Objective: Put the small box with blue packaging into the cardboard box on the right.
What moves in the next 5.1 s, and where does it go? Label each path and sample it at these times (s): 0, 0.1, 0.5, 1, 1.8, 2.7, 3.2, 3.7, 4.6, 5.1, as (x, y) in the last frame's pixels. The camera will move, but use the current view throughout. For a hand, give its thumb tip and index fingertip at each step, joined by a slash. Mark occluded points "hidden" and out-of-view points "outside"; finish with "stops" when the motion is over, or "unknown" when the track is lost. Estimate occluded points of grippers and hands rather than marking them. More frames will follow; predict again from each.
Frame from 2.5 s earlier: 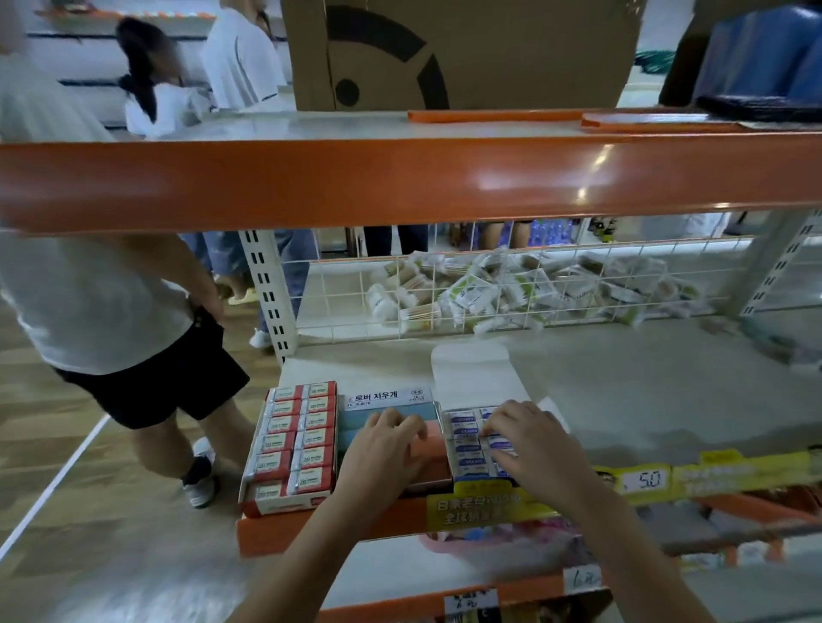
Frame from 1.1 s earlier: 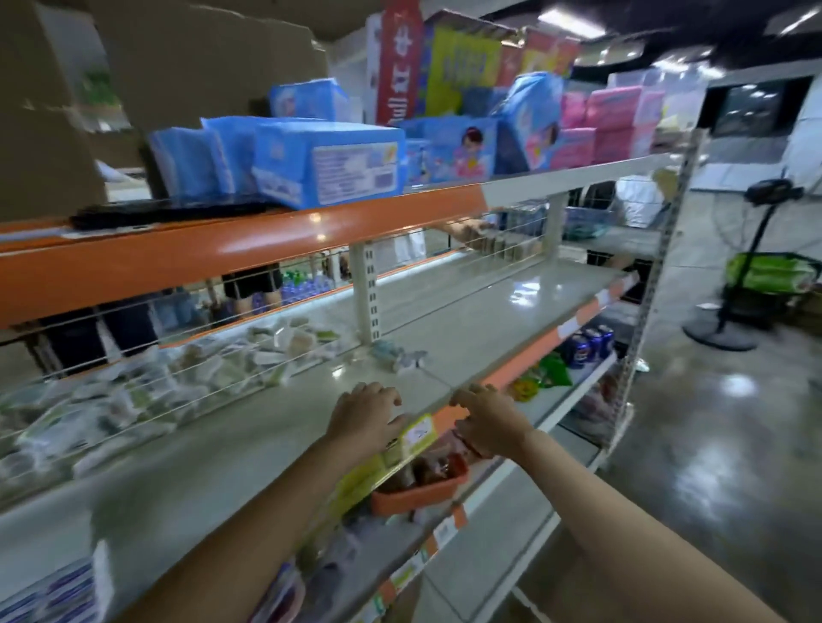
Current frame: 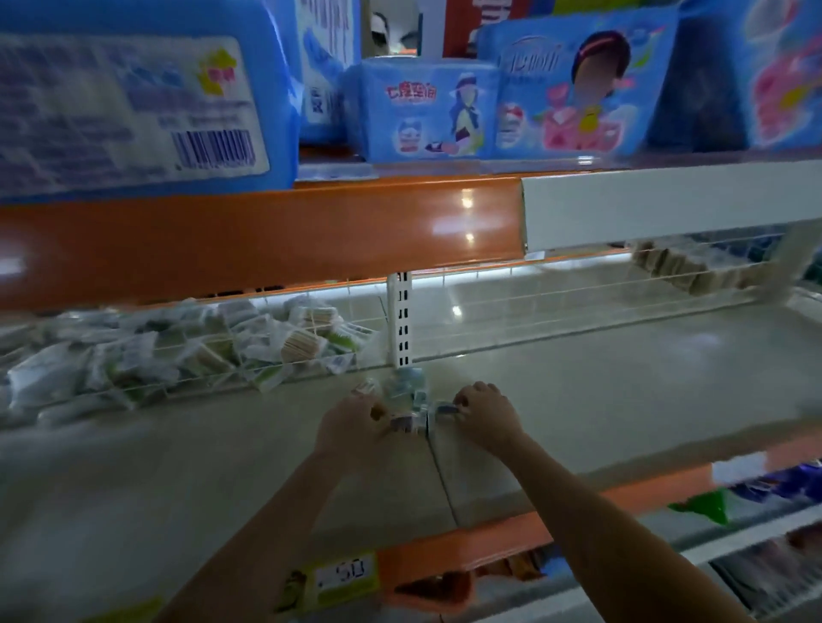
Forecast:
small blue-and-white eraser box: (401, 423) (395, 419) (299, 434) outside outside outside outside hidden hidden hidden
small blue-and-white eraser box: (447, 409) (445, 400) (346, 417) outside outside outside hidden hidden hidden hidden
left hand: (392, 415)/(388, 418) (384, 411)/(379, 410) (284, 446)/(274, 442) outside outside outside outside outside (104, 514)/(130, 474) (350, 455)/(347, 438)
right hand: (461, 404)/(457, 395) (454, 398)/(451, 389) (355, 420)/(351, 407) (18, 569)/(15, 546) outside outside outside outside (148, 540)/(191, 488) (386, 499)/(416, 467)

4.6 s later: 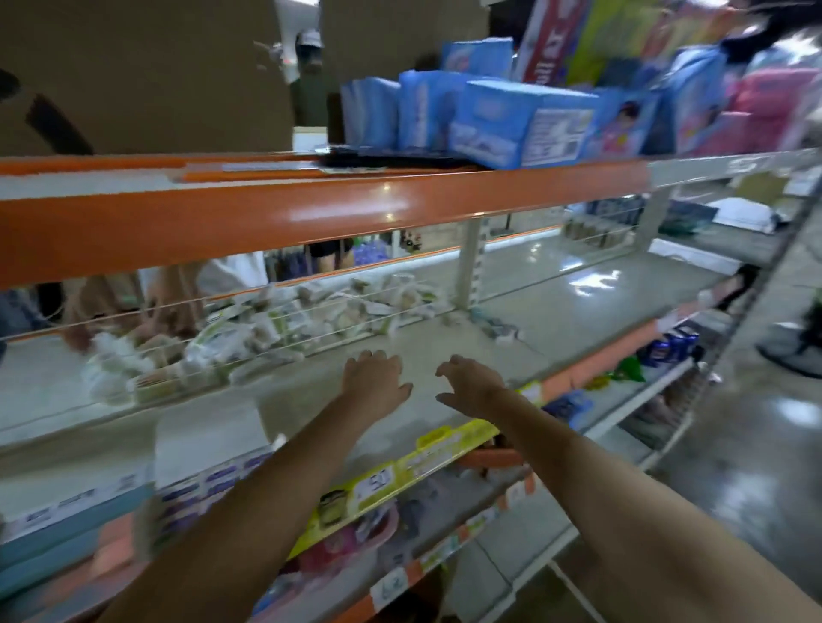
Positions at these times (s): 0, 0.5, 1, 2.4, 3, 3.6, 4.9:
light blue eraser: hidden hidden (481, 313) (517, 313) (448, 372) (269, 524) (92, 526)
small blue-and-white eraser box: hidden hidden (510, 330) (537, 318) (478, 356) (314, 465) (257, 481)
left hand: (410, 379)/(395, 366) (502, 338)/(488, 335) (477, 321)/(469, 314) (510, 315)/(517, 315) (455, 367)/(441, 364) (288, 540)/(260, 513) (97, 540)/(102, 493)
right hand: (436, 391)/(436, 366) (530, 357)/(533, 342) (511, 328)/(516, 324) (547, 318)/(536, 313) (484, 360)/(474, 352) (320, 474)/(315, 462) (244, 486)/(244, 466)

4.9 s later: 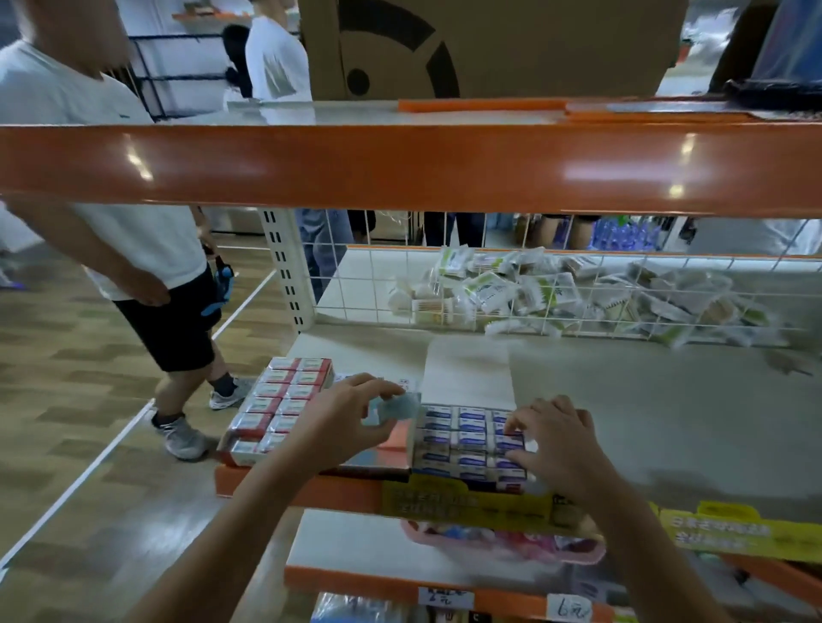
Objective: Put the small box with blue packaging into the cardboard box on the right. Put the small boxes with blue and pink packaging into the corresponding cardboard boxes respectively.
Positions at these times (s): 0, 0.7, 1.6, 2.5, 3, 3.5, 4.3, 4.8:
light blue eraser: (394, 409) (363, 420) hidden hidden hidden hidden hidden hidden
small blue-and-white eraser box: hidden hidden hidden outside outside outside (522, 499) (427, 453)
small blue-and-white eraser box: hidden hidden hidden outside outside outside (591, 461) (475, 444)
left hand: (396, 421)/(405, 388) (367, 434)/(382, 412) outside outside outside outside/(819, 383) (525, 523)/(498, 502) (416, 467)/(415, 442)
right hand: (499, 438)/(501, 420) (470, 431)/(474, 416) outside outside outside outside (596, 468)/(580, 450) (475, 444)/(468, 427)

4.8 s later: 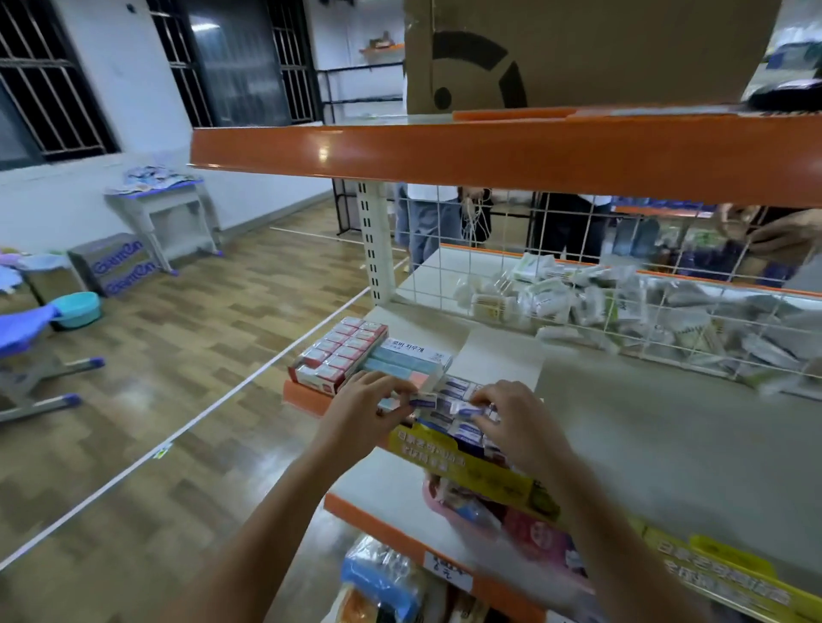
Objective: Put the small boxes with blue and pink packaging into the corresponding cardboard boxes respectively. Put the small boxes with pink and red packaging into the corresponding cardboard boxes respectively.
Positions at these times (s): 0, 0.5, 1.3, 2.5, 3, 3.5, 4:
small blue-and-white eraser box: (423, 402) (408, 391) (463, 412) hidden hidden hidden hidden
small blue-and-white eraser box: (470, 411) (445, 407) hidden hidden hidden hidden hidden
left hand: (410, 409)/(414, 390) (394, 395)/(400, 376) (475, 415)/(480, 403) outside outside outside outside
right hand: (469, 410)/(469, 395) (435, 401)/(439, 391) (533, 423)/(550, 406) outside outside outside outside

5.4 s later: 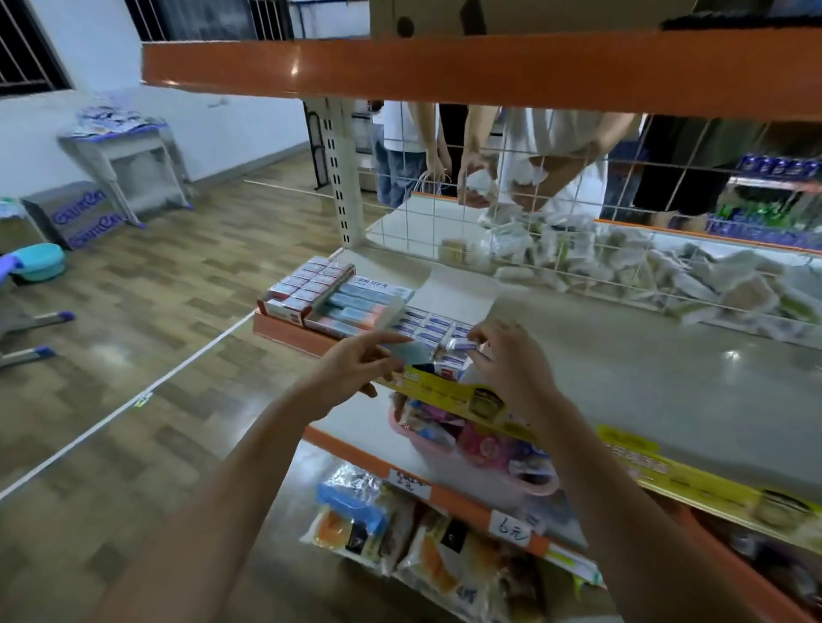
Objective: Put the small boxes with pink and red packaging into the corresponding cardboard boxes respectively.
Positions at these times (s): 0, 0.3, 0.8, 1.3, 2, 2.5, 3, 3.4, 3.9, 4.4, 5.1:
light blue eraser: (410, 352) (393, 327) (347, 305) (323, 306) (331, 308) hidden hidden hidden hidden hidden hidden
small red-and-white eraser box: outside outside outside outside outside outside outside outside (820, 362) outside (740, 406)
left hand: (399, 360)/(411, 339) (380, 334)/(394, 317) (338, 311)/(350, 294) (317, 307)/(332, 295) (329, 307)/(345, 293) (479, 304)/(497, 288) outside/(821, 407) outside outside outside (775, 396)/(772, 387)
right hand: (473, 346)/(471, 332) (462, 344)/(464, 334) (447, 351)/(452, 343) (378, 305)/(390, 310) (373, 305)/(387, 306) (517, 326)/(538, 313) outside outside outside outside outside

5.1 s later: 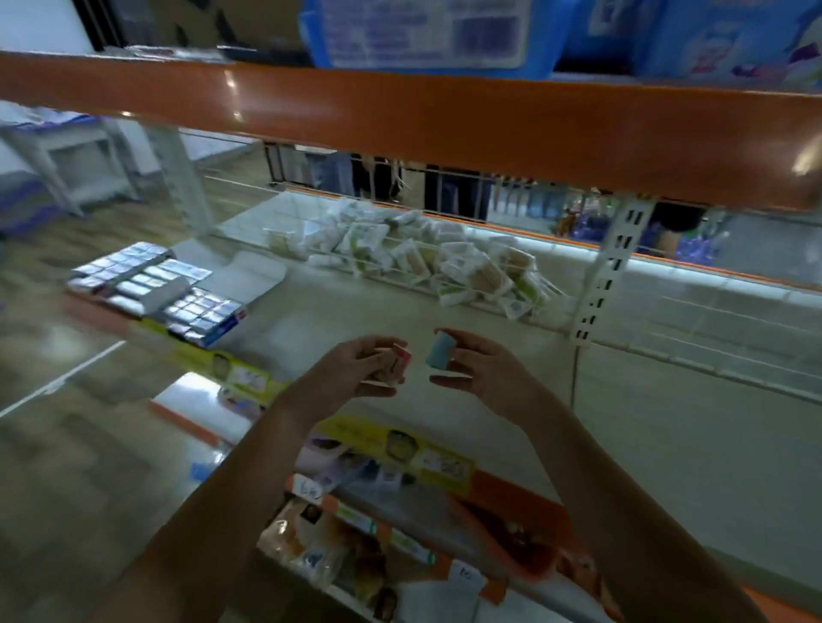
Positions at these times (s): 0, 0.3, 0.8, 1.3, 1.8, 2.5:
small red-and-white eraser box: (397, 364) (275, 361) (138, 329) (102, 284) (101, 275) (103, 282)
light blue eraser: (442, 351) (307, 349) (189, 314) (133, 279) (116, 292) (114, 292)
left hand: (393, 352)/(405, 346) (270, 377)/(282, 353) (141, 342)/(135, 319) (94, 292)/(100, 274) (86, 280)/(92, 267) (80, 274)/(100, 267)
right hand: (446, 351)/(434, 333) (301, 350)/(291, 332) (182, 324)/(187, 300) (120, 277)/(123, 263) (111, 290)/(120, 280) (118, 286)/(126, 283)

